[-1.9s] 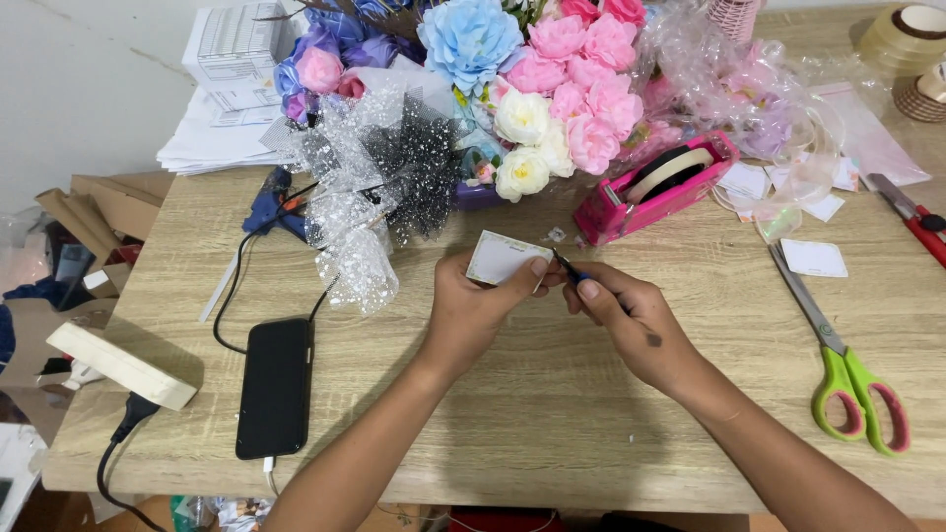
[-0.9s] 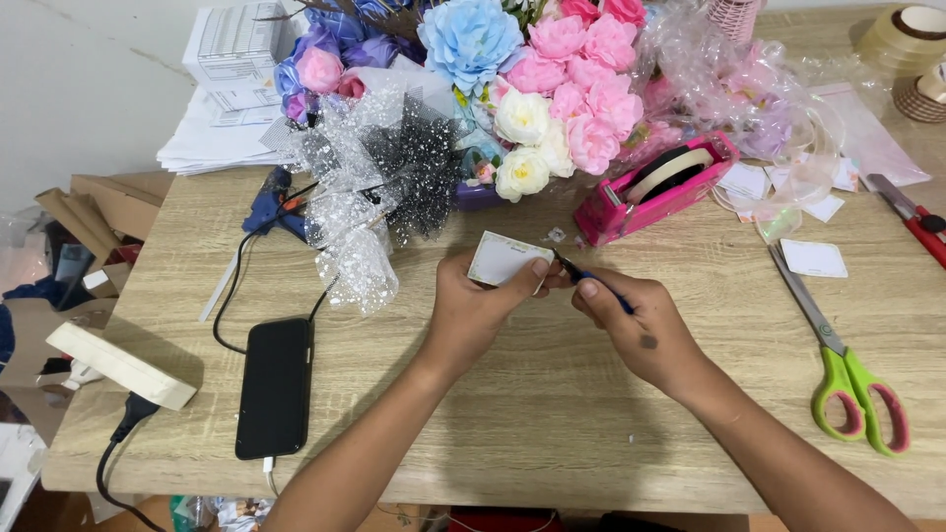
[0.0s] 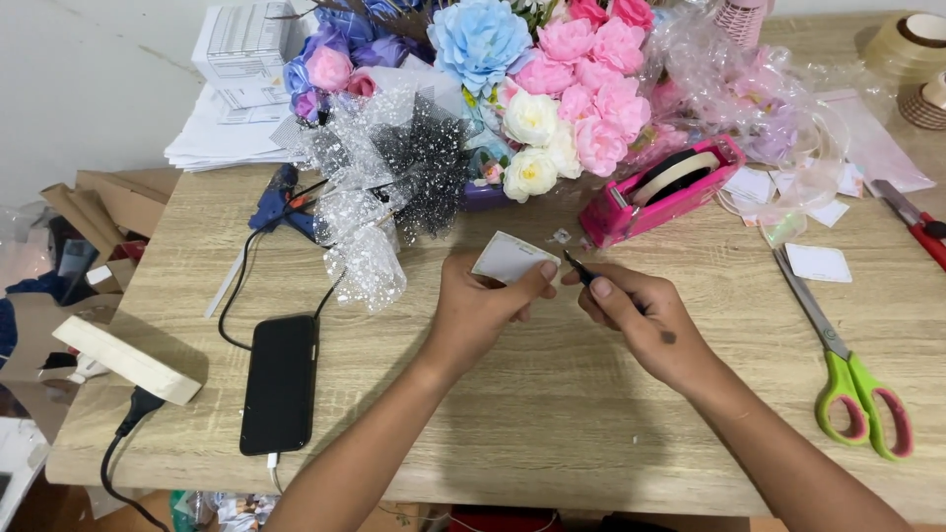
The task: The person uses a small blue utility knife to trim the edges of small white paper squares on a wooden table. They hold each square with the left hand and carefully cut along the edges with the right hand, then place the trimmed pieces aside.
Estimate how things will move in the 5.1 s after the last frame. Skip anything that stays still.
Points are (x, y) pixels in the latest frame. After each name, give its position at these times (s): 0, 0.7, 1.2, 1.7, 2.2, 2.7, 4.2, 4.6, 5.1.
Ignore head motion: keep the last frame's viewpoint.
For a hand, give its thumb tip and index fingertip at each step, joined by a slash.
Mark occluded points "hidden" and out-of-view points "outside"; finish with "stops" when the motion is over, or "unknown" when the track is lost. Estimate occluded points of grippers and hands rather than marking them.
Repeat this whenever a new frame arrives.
small white paper card: (513, 260) (514, 260) (510, 258) (510, 258) (510, 257) (510, 258) (511, 256) (540, 284) (533, 284)
small blue-handled cutter: (593, 281) (597, 287) (594, 287) (593, 287) (593, 287) (593, 287) (617, 259) (600, 282) (597, 284)
left hand: (557, 265)/(546, 284) (570, 263)/(545, 301) (563, 261)/(541, 300) (554, 269)/(549, 284) (550, 274)/(546, 284) (550, 275)/(548, 283) (543, 252)/(543, 268) (555, 283)/(539, 259) (556, 281)/(552, 254)
right hand: (600, 277)/(568, 286) (593, 284)/(563, 276) (590, 286)/(558, 276) (590, 275)/(559, 290) (591, 280)/(560, 295) (592, 280)/(560, 285) (624, 257)/(589, 267) (601, 277)/(573, 284) (595, 277)/(566, 274)

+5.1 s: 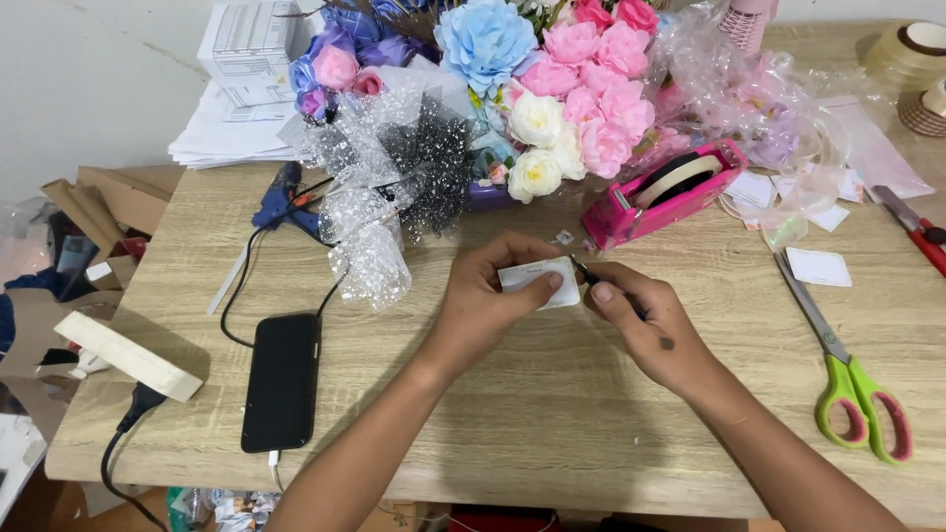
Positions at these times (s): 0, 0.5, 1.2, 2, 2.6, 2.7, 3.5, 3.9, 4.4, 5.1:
small white paper card: (538, 284) (534, 283) (535, 284) (534, 282) (535, 282) (534, 281) (535, 282) (533, 283) (533, 281) (575, 272)
small blue-handled cutter: (602, 285) (601, 285) (600, 285) (599, 284) (602, 282) (602, 282) (601, 284) (599, 284) (601, 284) (642, 268)
right hand: (600, 278)/(571, 275) (598, 282)/(570, 278) (594, 282)/(566, 277) (601, 281)/(575, 277) (596, 279)/(566, 266) (594, 279)/(567, 264) (593, 280)/(566, 264) (595, 279)/(566, 269) (597, 279)/(572, 270) (593, 281)/(613, 245)

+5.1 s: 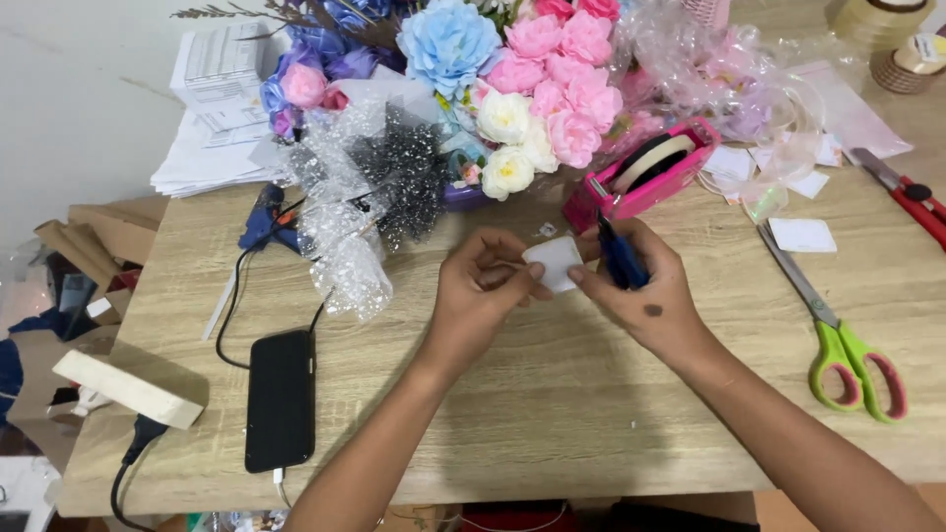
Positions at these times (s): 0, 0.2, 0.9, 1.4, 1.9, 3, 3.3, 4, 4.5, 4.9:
small white paper card: (553, 265) (562, 280) (535, 284) (512, 283) (511, 282) (506, 283) (507, 284) (507, 287) (512, 277) (509, 272)
small blue-handled cutter: (619, 254) (637, 246) (605, 269) (586, 280) (585, 281) (585, 281) (586, 280) (590, 282) (625, 237) (625, 258)
left hand: (540, 271)/(526, 253) (553, 298)/(557, 255) (557, 276)/(554, 268) (531, 274)/(514, 283) (529, 275)/(513, 287) (526, 278)/(516, 283) (523, 281)/(514, 284) (521, 283)/(510, 289) (538, 277)/(525, 290) (539, 274)/(534, 280)
right hand: (573, 271)/(589, 235) (585, 262)/(603, 230) (566, 287)/(570, 256) (575, 269)/(545, 266) (575, 272)/(544, 265) (573, 274)/(544, 262) (577, 276)/(551, 263) (570, 276)/(549, 267) (636, 212)/(593, 237) (577, 282)/(593, 248)

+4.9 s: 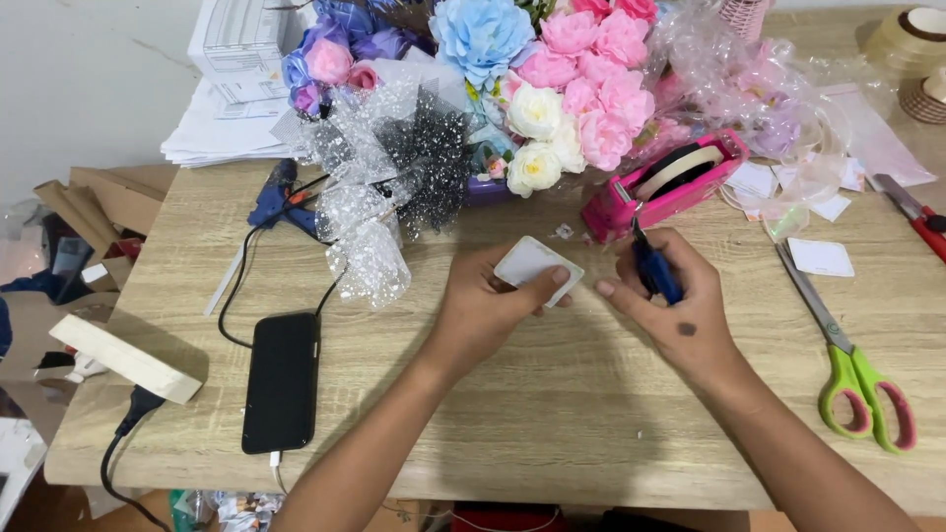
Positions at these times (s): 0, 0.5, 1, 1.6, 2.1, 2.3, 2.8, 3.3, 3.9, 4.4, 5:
small white paper card: (537, 269) (547, 277) (521, 271) stops
small blue-handled cutter: (653, 265) (644, 269) (610, 290) stops
left hand: (568, 273)/(561, 279) (580, 282)/(565, 288) (557, 272)/(565, 263) (549, 272)/(553, 267) (544, 273)/(550, 270) (551, 271)/(557, 268) stops
right hand: (601, 285)/(620, 251) (594, 289)/(607, 260) (594, 284)/(570, 293) (592, 288)/(567, 301) (593, 289)/(567, 288) (592, 288)/(563, 282) stops

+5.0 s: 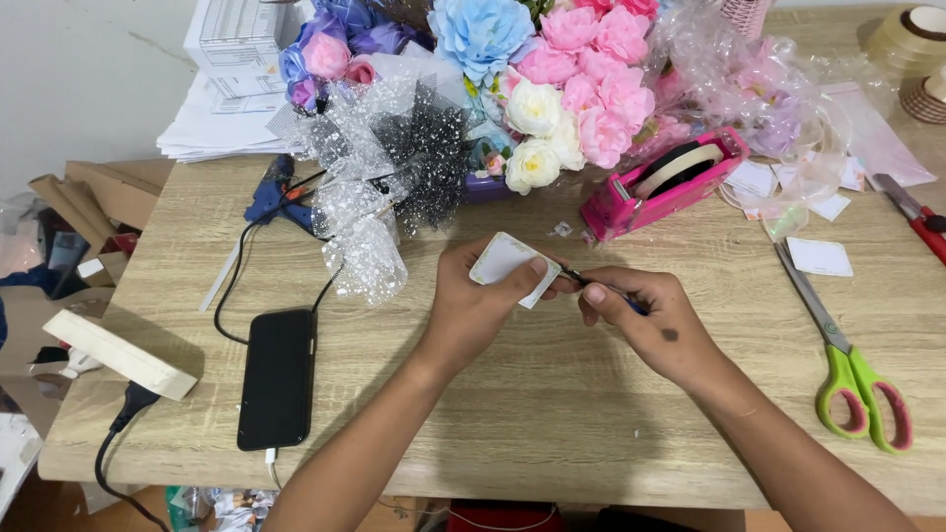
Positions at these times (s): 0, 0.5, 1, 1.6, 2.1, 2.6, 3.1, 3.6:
small white paper card: (513, 266) (513, 267) (520, 258) (540, 279) (540, 281) (537, 281) stops
small blue-handled cutter: (605, 291) (608, 290) (618, 271) (612, 284) (609, 283) (609, 282) (608, 282) (614, 272)
right hand: (588, 284)/(561, 277) (583, 285)/(563, 274) (597, 263)/(590, 246) (596, 276)/(574, 270) (597, 276)/(572, 270) (597, 276)/(573, 268) (594, 274)/(573, 268) (607, 270)/(587, 281)

